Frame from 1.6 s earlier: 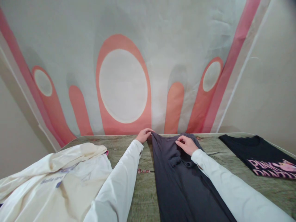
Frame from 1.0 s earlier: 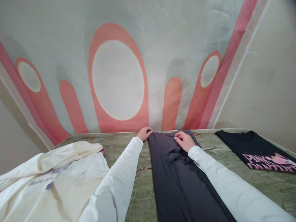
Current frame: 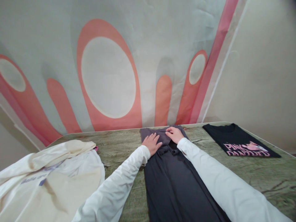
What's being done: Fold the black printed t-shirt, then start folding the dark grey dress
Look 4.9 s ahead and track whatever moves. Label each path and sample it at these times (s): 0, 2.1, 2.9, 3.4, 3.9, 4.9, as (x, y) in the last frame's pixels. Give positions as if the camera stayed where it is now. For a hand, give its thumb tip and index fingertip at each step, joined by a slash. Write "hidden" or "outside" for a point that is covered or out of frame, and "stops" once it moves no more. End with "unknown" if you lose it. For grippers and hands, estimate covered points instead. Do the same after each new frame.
dark grey dress: (172, 170) hidden (180, 167) (175, 166) stops
left hand: (162, 143)/(160, 137) (176, 150)/(177, 148) (181, 125)/(181, 124) (165, 132)/(167, 129) (163, 134)/(167, 132) (163, 133)/(166, 131)

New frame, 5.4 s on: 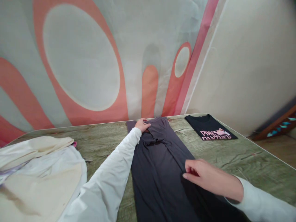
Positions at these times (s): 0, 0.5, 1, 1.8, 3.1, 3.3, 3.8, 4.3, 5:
dark grey dress: (160, 160) (163, 163) (163, 161) (164, 161) (162, 160) (158, 158) (155, 155) (156, 157) (156, 158)
left hand: (152, 125)/(149, 121) (151, 126)/(151, 120) (150, 124)/(150, 121) (150, 124)/(153, 122) (156, 132)/(154, 125) unknown
right hand: (185, 173)/(191, 174) (197, 193)/(204, 198) (200, 199)/(209, 206) (211, 220)/outside (170, 148)/(168, 136) (164, 144)/(163, 133) (168, 126)/(166, 125) (168, 123)/(167, 124) (160, 141)/(156, 133)

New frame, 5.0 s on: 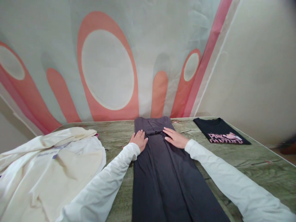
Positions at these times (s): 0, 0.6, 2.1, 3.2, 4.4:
dark grey dress: (162, 153) (162, 148) (158, 145) (159, 148) (157, 149)
left hand: (147, 138)/(144, 132) (149, 130)/(147, 124) (155, 195)/(155, 167) (138, 194)/(135, 190) (135, 195)/(136, 188)
right hand: (166, 138)/(163, 131) (162, 131)/(162, 125) (173, 169)/(167, 153) (151, 134)/(148, 132) (148, 133)/(148, 130)

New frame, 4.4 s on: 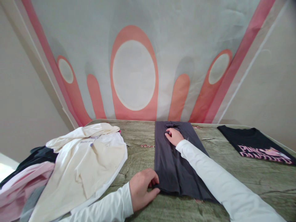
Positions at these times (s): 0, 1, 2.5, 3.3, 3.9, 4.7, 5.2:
dark grey dress: (178, 151) (177, 151) (179, 150) (180, 150) (184, 151) stops
left hand: (156, 191)/(158, 185) (153, 194)/(159, 191) (158, 193)/(160, 189) (164, 191)/(166, 184) (169, 187)/(171, 185) (191, 152)/(193, 154) (189, 151)/(194, 154)
right hand: (167, 134)/(167, 132) (166, 135)/(165, 133) (180, 185)/(173, 184) (189, 195)/(175, 190) (202, 155)/(195, 153) (225, 200)/(221, 194) (219, 191)/(212, 188)

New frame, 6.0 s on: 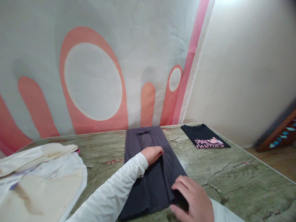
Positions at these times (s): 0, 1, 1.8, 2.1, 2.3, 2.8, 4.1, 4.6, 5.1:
left hand: (161, 155)/(163, 155) (160, 154)/(165, 155) (177, 173)/(183, 173) (180, 176)/(180, 174) (182, 180)/(182, 178) (185, 179)/(188, 177) (177, 168)/(174, 168) (162, 150)/(154, 141) (165, 152)/(157, 144)
right hand: (175, 204)/(174, 193) (193, 184)/(190, 182) (183, 202)/(175, 190) (169, 209)/(171, 183) (171, 210)/(177, 185) (187, 194)/(192, 196) (197, 188)/(186, 180) (186, 161)/(181, 156) (169, 149)/(172, 149)

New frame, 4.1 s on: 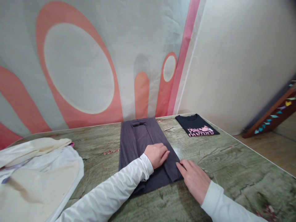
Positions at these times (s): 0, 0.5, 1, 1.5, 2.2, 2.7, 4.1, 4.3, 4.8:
left hand: (169, 154)/(166, 155) (156, 140)/(147, 132) (158, 141)/(151, 135) (156, 145)/(157, 139) (163, 149)/(161, 142) (162, 152)/(162, 149) (157, 139)/(151, 135) (156, 137)/(157, 138) (154, 135)/(164, 140)
right hand: (186, 170)/(177, 165) (178, 148)/(173, 144) (163, 138)/(166, 139) (165, 139)/(166, 138) (166, 143)/(166, 138) (170, 145)/(170, 140) (172, 156)/(172, 156) (179, 147)/(177, 144) (177, 147)/(169, 144)

